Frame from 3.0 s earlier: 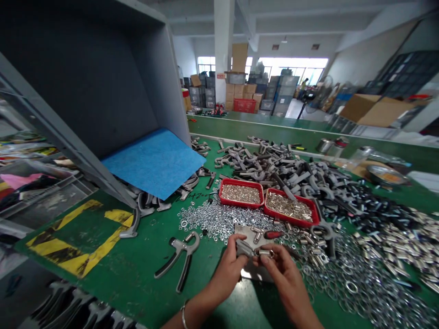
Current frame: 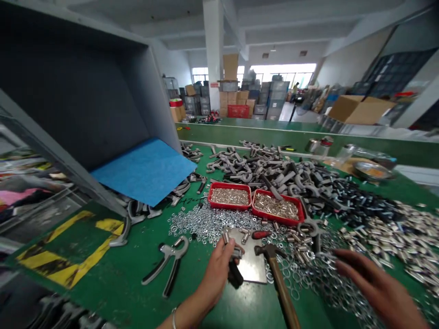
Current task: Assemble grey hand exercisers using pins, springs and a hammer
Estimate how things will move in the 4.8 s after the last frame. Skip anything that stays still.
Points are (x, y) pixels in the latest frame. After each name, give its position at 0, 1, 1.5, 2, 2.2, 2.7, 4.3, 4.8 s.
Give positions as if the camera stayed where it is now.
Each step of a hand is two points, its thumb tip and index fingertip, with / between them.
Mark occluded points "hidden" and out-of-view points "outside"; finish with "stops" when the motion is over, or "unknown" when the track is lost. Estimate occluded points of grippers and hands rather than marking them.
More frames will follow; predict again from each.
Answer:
grey exerciser handle with black grip: (234, 265) (232, 265) (228, 268) (227, 277) (228, 273) (230, 279) (235, 251) (237, 255)
steel coil spring: (226, 238) (227, 248) (224, 247) (225, 267) (224, 252) (227, 271) (248, 251) (248, 251)
black adjusting knob screw: hidden (241, 268) (239, 269) (239, 272) (239, 273) (236, 276) (236, 265) (236, 265)
left hand: (233, 240)/(238, 243) (232, 252)/(234, 252) (228, 254)/(230, 256) (229, 265)/(231, 268) (227, 257)/(231, 259) (230, 269)/(233, 269) (241, 224)/(243, 224) (240, 242)/(238, 245)
right hand: (325, 268)/(321, 256) (243, 264)/(242, 279) (232, 280)/(237, 275) unknown

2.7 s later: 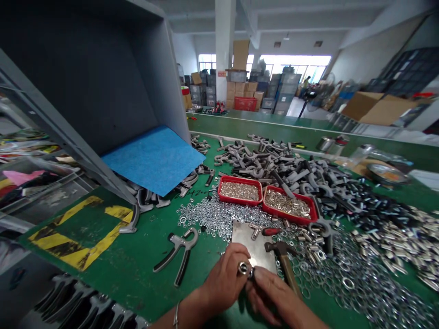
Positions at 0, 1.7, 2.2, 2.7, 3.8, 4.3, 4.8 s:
grey exerciser handle with black grip: (246, 276) (249, 248) (250, 252) (250, 250) (262, 260) stops
steel coil spring: (243, 268) (263, 249) (261, 248) (261, 248) hidden hidden hidden
wooden-handled claw hammer: (287, 270) hidden hidden (289, 255) hidden (295, 238) hidden
black adjusting knob screw: (252, 273) (251, 262) (248, 261) (248, 261) (267, 259) stops
left hand: (247, 266)/(250, 267) (255, 221)/(256, 221) (253, 238)/(249, 242) (250, 271)/(254, 227) (220, 175)/(217, 172) (216, 172)/(214, 171) (256, 188)/(258, 187)

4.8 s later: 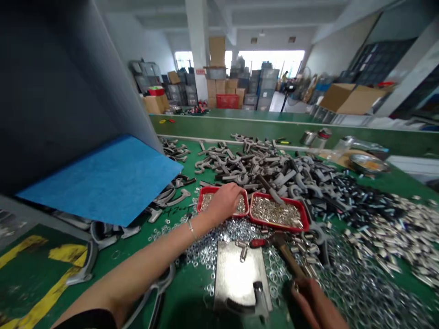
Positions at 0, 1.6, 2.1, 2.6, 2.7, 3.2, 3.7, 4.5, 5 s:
grey exerciser handle with black grip: (250, 308) outside outside outside outside outside outside outside (243, 295)
steel coil spring: hidden outside (277, 314) (268, 301) (267, 299) (244, 305) (247, 309) (253, 321) (247, 265)
grey hooked exerciser handle: hidden hidden hidden (238, 190) (226, 254) outside outside (240, 328) (239, 262)

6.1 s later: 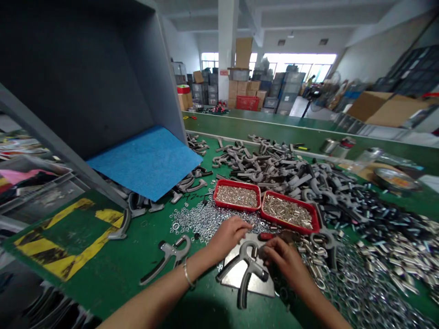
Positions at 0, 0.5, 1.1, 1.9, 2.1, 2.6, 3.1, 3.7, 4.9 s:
grey exerciser handle with black grip: (248, 277) (248, 277) (248, 277) (249, 278) (240, 268) (240, 267) (239, 266) (239, 266) (239, 272)
steel coil spring: (254, 251) (255, 251) (254, 251) (243, 244) stops
wooden-handled claw hammer: (292, 243) (292, 243) (295, 259) (308, 276) (309, 280) (312, 290) stops
black adjusting knob screw: (265, 276) (264, 276) (265, 276) hidden hidden hidden (229, 252) (229, 252) hidden
grey hooked exerciser handle: (239, 258) (239, 257) (251, 244) (245, 248) (255, 262) (255, 265) (255, 263) (255, 263) (256, 273)
red-handled awl: (265, 237) (265, 237) (265, 237) (265, 237) (265, 237) (286, 228) (277, 227) hidden (288, 246)
left hand: (247, 228)/(252, 228) (233, 248)/(234, 254) (249, 253)/(248, 255) (243, 260)/(238, 237) (233, 255)/(234, 246) (244, 275)/(244, 252) (226, 193)/(227, 195) (233, 217)/(233, 216) (242, 259)/(247, 257)
right hand: (266, 247)/(265, 252) (259, 243)/(261, 248) (297, 259)/(303, 263) (307, 269)/(313, 283) (288, 249)/(285, 245) (272, 234)/(272, 236) (276, 218)/(276, 221) (241, 196)/(243, 193) (250, 256)/(248, 258)

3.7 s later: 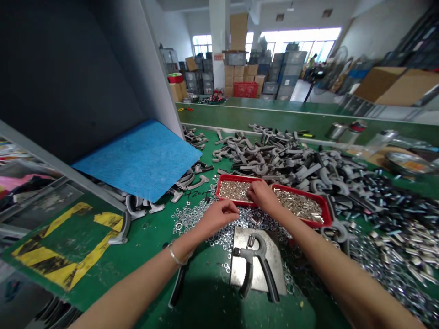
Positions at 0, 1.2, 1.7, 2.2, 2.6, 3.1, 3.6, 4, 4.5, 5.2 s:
grey exerciser handle with black grip: (248, 266) (248, 272) (247, 268) (247, 268) (247, 268) (247, 268) (248, 267) (248, 267) (251, 268) (231, 272)
steel coil spring: (251, 241) (251, 242) (250, 244) (249, 243) (249, 243) (249, 243) (250, 241) (251, 242) (249, 241) (239, 244)
wooden-handled claw hammer: (329, 290) (329, 290) (329, 290) (328, 278) (289, 264) (283, 265) (293, 266) (294, 266) (273, 240) (293, 262)
black adjusting knob screw: (236, 252) hidden (235, 254) (153, 255) stops
grey hooked exerciser handle: (265, 262) (267, 274) (265, 274) (265, 269) (265, 269) (265, 269) (267, 266) (267, 266) (268, 267) (249, 276)
left hand: (239, 215)/(238, 214) (251, 259)/(256, 256) (235, 202)/(238, 203) unknown
right hand: (245, 191)/(248, 188) (260, 256)/(257, 257) (271, 263)/(262, 257) (332, 296)/(341, 298) (295, 287)/(286, 271) (284, 274)/(280, 279) (295, 278)/(290, 286) (295, 277)/(288, 283) (271, 247)/(270, 252) (300, 278)/(294, 275)

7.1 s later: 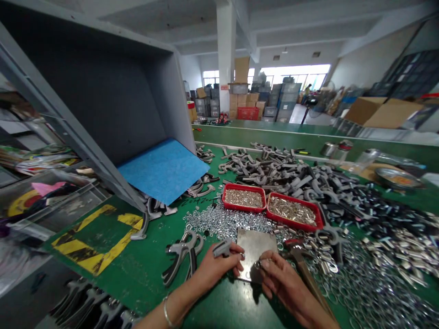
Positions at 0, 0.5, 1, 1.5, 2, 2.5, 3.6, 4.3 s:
grey exerciser handle with black grip: (224, 250) (224, 269) (238, 267) (248, 263) (238, 283) (248, 249) (253, 255) (256, 259)
steel coil spring: (258, 265) (252, 271) (272, 268) (263, 267) (239, 257) (240, 243) (244, 235) (246, 238)
left hand: (240, 253)/(241, 252) (247, 272)/(249, 271) (246, 276)/(250, 252) (249, 269)/(249, 249) (245, 262)/(247, 269) (250, 245)/(252, 250) (255, 238)/(256, 245) (257, 240)/(258, 250)
right hand: (264, 261)/(264, 265) (256, 266)/(258, 275) (270, 269)/(270, 267) (261, 265)/(262, 262) (279, 242)/(277, 247) (264, 254)/(263, 256) (314, 252)/(305, 242) (349, 222)/(350, 219)

